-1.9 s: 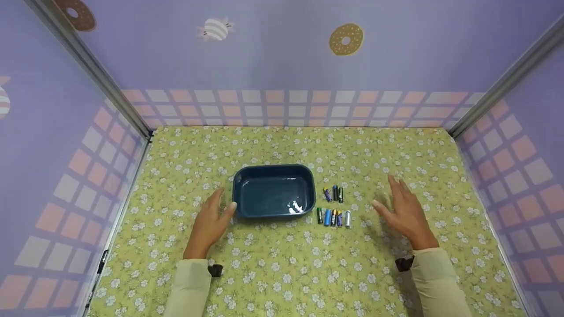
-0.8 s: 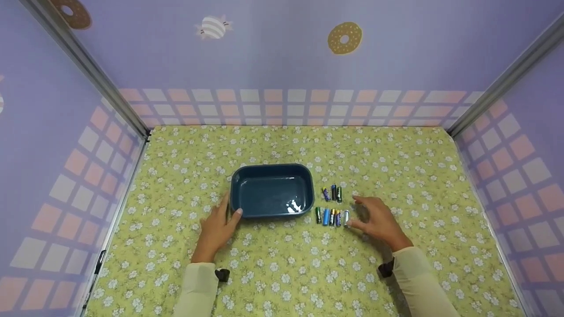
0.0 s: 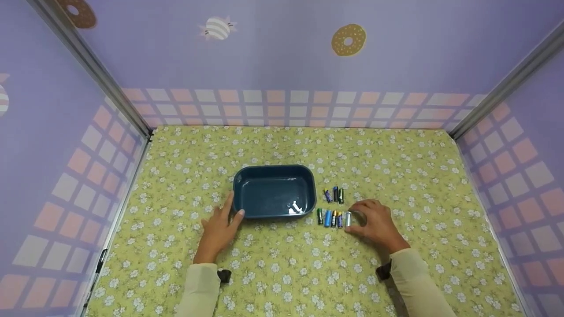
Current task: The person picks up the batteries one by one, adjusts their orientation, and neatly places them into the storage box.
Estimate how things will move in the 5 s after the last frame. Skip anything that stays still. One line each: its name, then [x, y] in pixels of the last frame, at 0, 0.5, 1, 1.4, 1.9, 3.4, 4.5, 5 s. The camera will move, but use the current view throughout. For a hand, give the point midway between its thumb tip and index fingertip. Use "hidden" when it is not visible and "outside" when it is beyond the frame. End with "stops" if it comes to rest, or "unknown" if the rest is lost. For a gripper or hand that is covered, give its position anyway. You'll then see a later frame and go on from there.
silver-white battery: [348, 219] [348, 219] [348, 218] [344, 212] [334, 203] [274, 184] [249, 189] [246, 194]
right hand: [344, 216] [343, 217] [342, 215] [339, 210] [330, 200] [270, 183] [244, 186] [242, 192]

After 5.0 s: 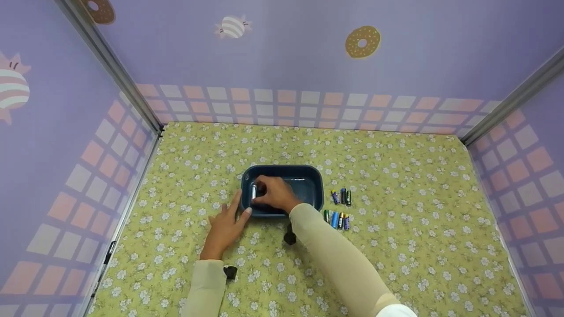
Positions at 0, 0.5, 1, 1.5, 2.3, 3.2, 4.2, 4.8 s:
right hand: [250, 190] [249, 191] [249, 192] [249, 192] [280, 174] [347, 190] [346, 213] [342, 216]

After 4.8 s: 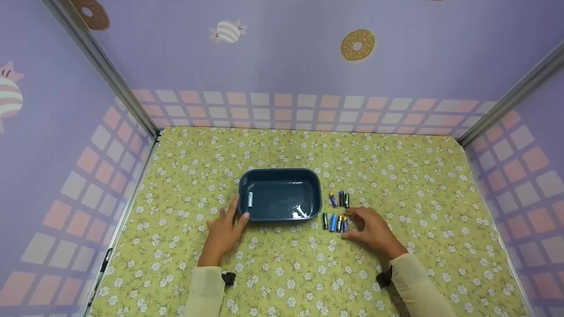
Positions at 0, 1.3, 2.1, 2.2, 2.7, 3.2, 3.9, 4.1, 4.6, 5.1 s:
blue battery with yellow tip: [345, 225] [347, 222] [330, 198] [325, 196] [294, 188] [273, 182] [259, 191] [257, 192] [255, 195] [254, 197]
right hand: [340, 219] [340, 219] [324, 195] [318, 193] [289, 186] [268, 182] [254, 188] [252, 190] [250, 193] [249, 195]

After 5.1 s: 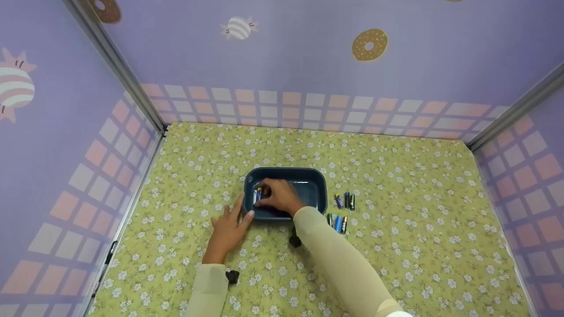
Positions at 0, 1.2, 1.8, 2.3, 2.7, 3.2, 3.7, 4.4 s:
right hand: [254, 193] [255, 193] [266, 185] [290, 177] [323, 173] [346, 185] [346, 196] [347, 199]

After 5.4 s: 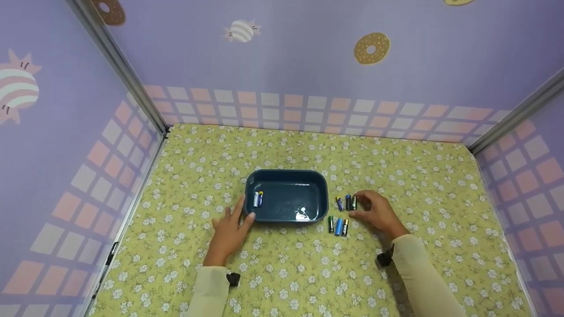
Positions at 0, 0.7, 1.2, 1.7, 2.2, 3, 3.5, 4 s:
dark green battery: [354, 203] [342, 191] [324, 185] [300, 180] [279, 184] [266, 191] [264, 195] [265, 197]
right hand: [348, 200] [336, 188] [318, 183] [295, 179] [274, 182] [261, 189] [259, 193] [259, 195]

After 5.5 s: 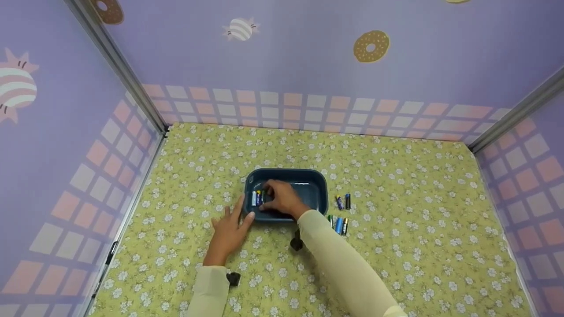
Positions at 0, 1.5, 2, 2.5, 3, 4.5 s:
right hand: [258, 195] [328, 168] [340, 182] [344, 195] stops

